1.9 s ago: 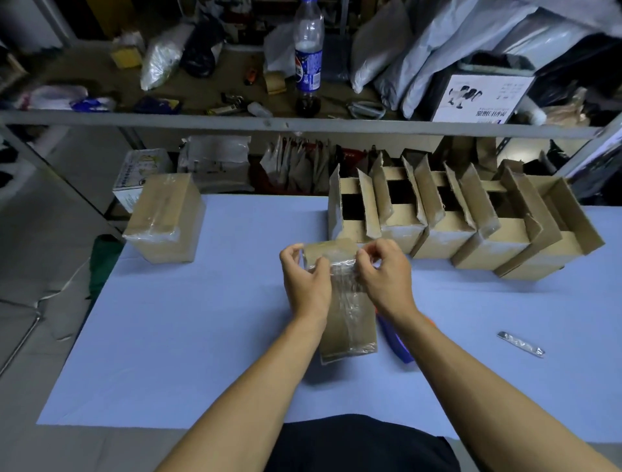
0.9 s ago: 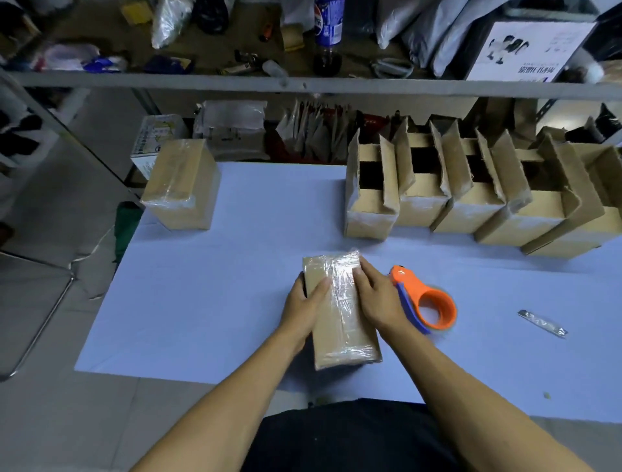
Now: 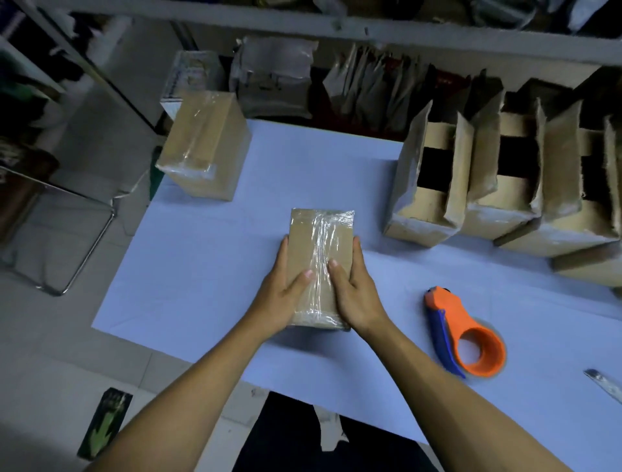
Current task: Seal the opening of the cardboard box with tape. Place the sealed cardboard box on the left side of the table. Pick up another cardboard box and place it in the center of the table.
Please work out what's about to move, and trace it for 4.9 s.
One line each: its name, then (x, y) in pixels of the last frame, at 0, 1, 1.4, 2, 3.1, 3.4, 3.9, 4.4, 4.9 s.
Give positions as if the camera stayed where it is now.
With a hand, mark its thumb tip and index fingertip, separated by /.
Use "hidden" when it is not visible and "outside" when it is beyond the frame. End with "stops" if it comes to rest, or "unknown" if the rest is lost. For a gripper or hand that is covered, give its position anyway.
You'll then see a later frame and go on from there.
taped brown cardboard box: (320, 269) (283, 145) (277, 146) stops
brown cardboard box: (430, 180) (430, 180) (430, 180) (428, 195) (395, 259) (393, 275) (378, 266) (383, 279) (419, 322)
orange and blue tape dispenser: (465, 334) (465, 334) (465, 334) (465, 334) (465, 334) (465, 334) (465, 334) (478, 328) (477, 285)
left hand: (310, 269)/(296, 235) (272, 127)/(253, 92) (364, 177)/(370, 132) (396, 216)/(414, 184) (387, 250)/(385, 225) (393, 275)/(396, 235) (373, 297)/(375, 241) (377, 296)/(382, 240) (400, 329)/(422, 278)
right hand: (336, 261)/(354, 233) (289, 134)/(313, 117) (414, 196)/(430, 162) (444, 250)/(444, 227) (409, 270)/(422, 264) (426, 249)/(460, 235) (438, 293)/(454, 304) (491, 351)/(491, 317) (477, 334)/(490, 273)

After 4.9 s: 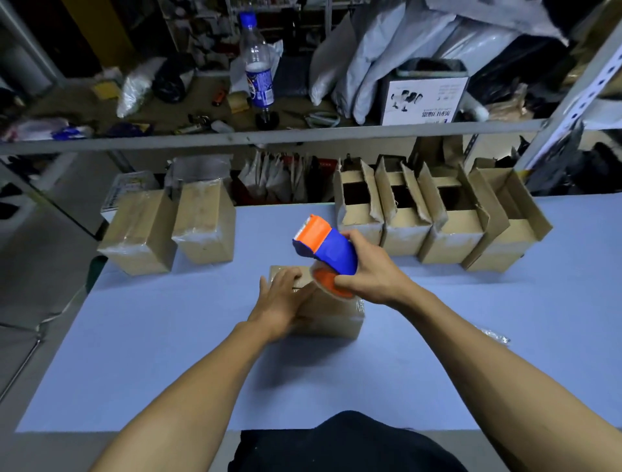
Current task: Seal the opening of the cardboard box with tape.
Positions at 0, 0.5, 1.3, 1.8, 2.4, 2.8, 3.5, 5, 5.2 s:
brown cardboard box: (319, 306) (319, 305) (319, 305) (319, 305) (324, 302) (327, 305) (304, 306) (285, 301) (285, 299)
orange and blue tape dispenser: (328, 253) (307, 264) (296, 276) (312, 275) (311, 274) (320, 274) (359, 302) (361, 321) (357, 321)
left hand: (312, 321)/(318, 277) (275, 250)/(288, 261) (259, 286)/(266, 289) (262, 299)/(270, 299) (271, 278)/(281, 282) (279, 272)/(286, 284) (259, 271)/(261, 287) (309, 339)/(325, 282) (327, 340)/(333, 283)
right hand: (327, 276)/(333, 245) (312, 278)/(308, 253) (300, 286)/(285, 250) (315, 282)/(299, 250) (310, 280)/(291, 242) (320, 278)/(301, 245) (363, 314)/(348, 272) (364, 332)/(351, 293) (359, 331)/(350, 291)

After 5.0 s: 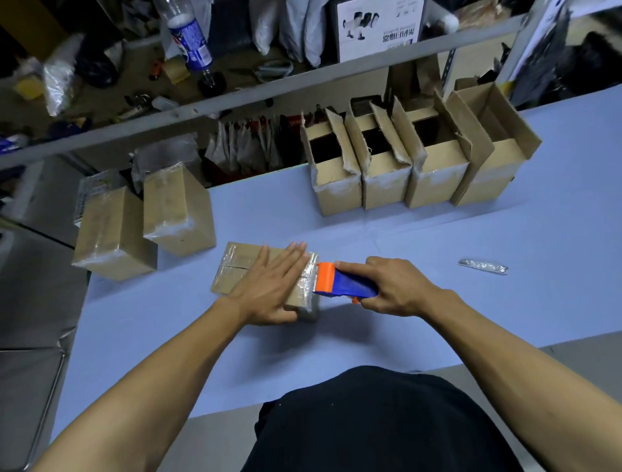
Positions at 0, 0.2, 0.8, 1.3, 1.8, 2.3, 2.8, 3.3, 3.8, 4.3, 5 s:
brown cardboard box: (264, 280) (265, 278) (267, 282) (267, 283) (267, 284) (267, 283) (267, 284) (268, 288) (268, 286) (268, 293) (315, 332)
orange and blue tape dispenser: (350, 282) (347, 283) (344, 277) (355, 278) (361, 282) (345, 281) (350, 274) (352, 267) (353, 261) (350, 265) (334, 242)
left hand: (302, 310)/(308, 250) (320, 307)/(316, 249) (318, 299)/(316, 248) (320, 298)/(316, 247) (320, 299)/(320, 249) (318, 299)/(320, 252) (323, 300)/(315, 251) (321, 307)/(313, 252) (319, 305)/(316, 262) (333, 301)/(311, 247) (302, 268)/(291, 283)
right hand: (355, 292)/(336, 256) (350, 293)/(334, 254) (356, 276)/(331, 256) (353, 288)/(345, 254) (360, 299)/(354, 261) (340, 285)/(329, 258) (334, 271)/(330, 265) (326, 270)/(326, 263) (320, 273)/(321, 259) (336, 265)/(335, 259) (328, 257)/(323, 214)

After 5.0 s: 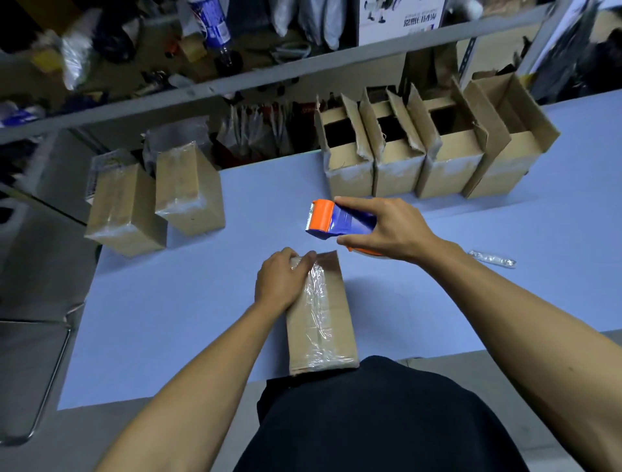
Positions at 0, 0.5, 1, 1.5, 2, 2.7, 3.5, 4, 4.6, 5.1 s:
brown cardboard box: (321, 313) (322, 301) (322, 301) (322, 301) (322, 301) (322, 301) (322, 301) (322, 301) (322, 301) (315, 301)
orange and blue tape dispenser: (345, 223) (336, 218) (319, 208) (322, 197) (317, 200) (307, 207) (339, 220) (337, 219) (325, 224) (333, 227)
left hand: (311, 249)/(299, 263) (281, 226)/(272, 231) (282, 207)/(285, 212) (294, 200)/(308, 206) (290, 212)/(298, 212) (264, 212)/(272, 210) (253, 253)/(256, 253) (251, 251)/(255, 251) (248, 272)/(253, 272) (258, 272)/(255, 276)
right hand: (338, 236)/(336, 194) (333, 237)/(324, 193) (319, 226)/(309, 182) (320, 216)/(311, 172) (318, 218)/(305, 176) (315, 222)/(296, 184) (345, 234)/(326, 199) (342, 234)/(326, 198) (332, 236)/(313, 202) (340, 237)/(322, 202)

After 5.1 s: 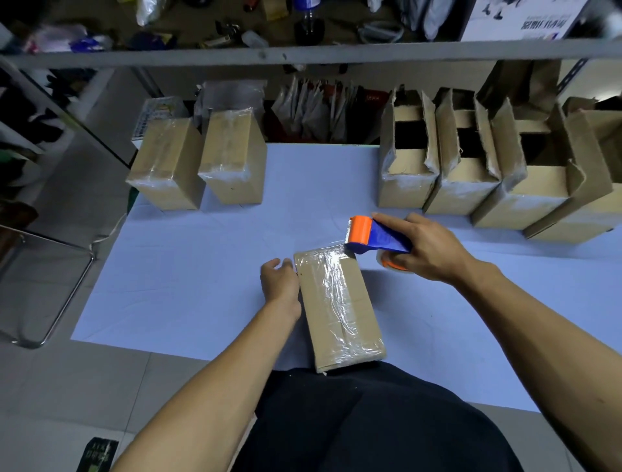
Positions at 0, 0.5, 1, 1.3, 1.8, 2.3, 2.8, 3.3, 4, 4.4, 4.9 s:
brown cardboard box: (338, 308) (317, 306) (309, 299) (311, 300) (311, 300) (317, 309) (325, 326) (335, 326) (341, 214) (330, 225) (328, 218)
orange and blue tape dispenser: (381, 239) (388, 251) (387, 272) (402, 283) (381, 265) (393, 268) (411, 274) (420, 282) stops
left hand: (287, 262)/(282, 265) (348, 294)/(331, 239) (345, 283)/(339, 237) (345, 284)/(346, 241) (344, 277)/(345, 240) (353, 285)/(344, 244) (321, 254)/(312, 239) (322, 258)/(317, 254) (309, 199)/(310, 204) (329, 235)/(306, 217) (307, 212)/(314, 221)
right hand: (384, 251)/(375, 209) (388, 263)/(382, 220) (384, 282)/(386, 241) (396, 294)/(402, 253) (372, 271)/(380, 242) (382, 278)/(396, 251) (406, 289)/(403, 279) (375, 274)/(368, 270) (375, 193)/(372, 200) (344, 231)/(360, 222) (343, 231)/(353, 201)

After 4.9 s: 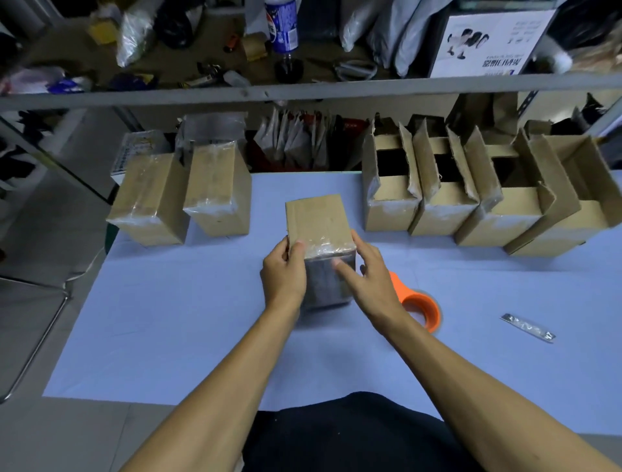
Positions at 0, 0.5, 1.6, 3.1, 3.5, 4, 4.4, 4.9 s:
brown cardboard box: (321, 251) (331, 309) (321, 292) stops
orange and blue tape dispenser: (412, 306) (412, 306) (412, 306) (354, 221) (341, 216) (368, 229) (363, 224) (363, 226)
left hand: (299, 245)/(306, 252) (297, 268)/(294, 280) (316, 289)/(322, 257) (317, 209)/(320, 215) (304, 205)/(308, 208) (276, 227)/(277, 229) (277, 232)/(276, 229) (286, 242)/(283, 238)
right hand: (335, 261)/(344, 230) (326, 266)/(326, 269) (342, 263)/(336, 255) (352, 246)/(351, 199) (345, 235)/(334, 185) (373, 244)/(361, 202) (368, 236)/(355, 199) (367, 240)/(356, 202)

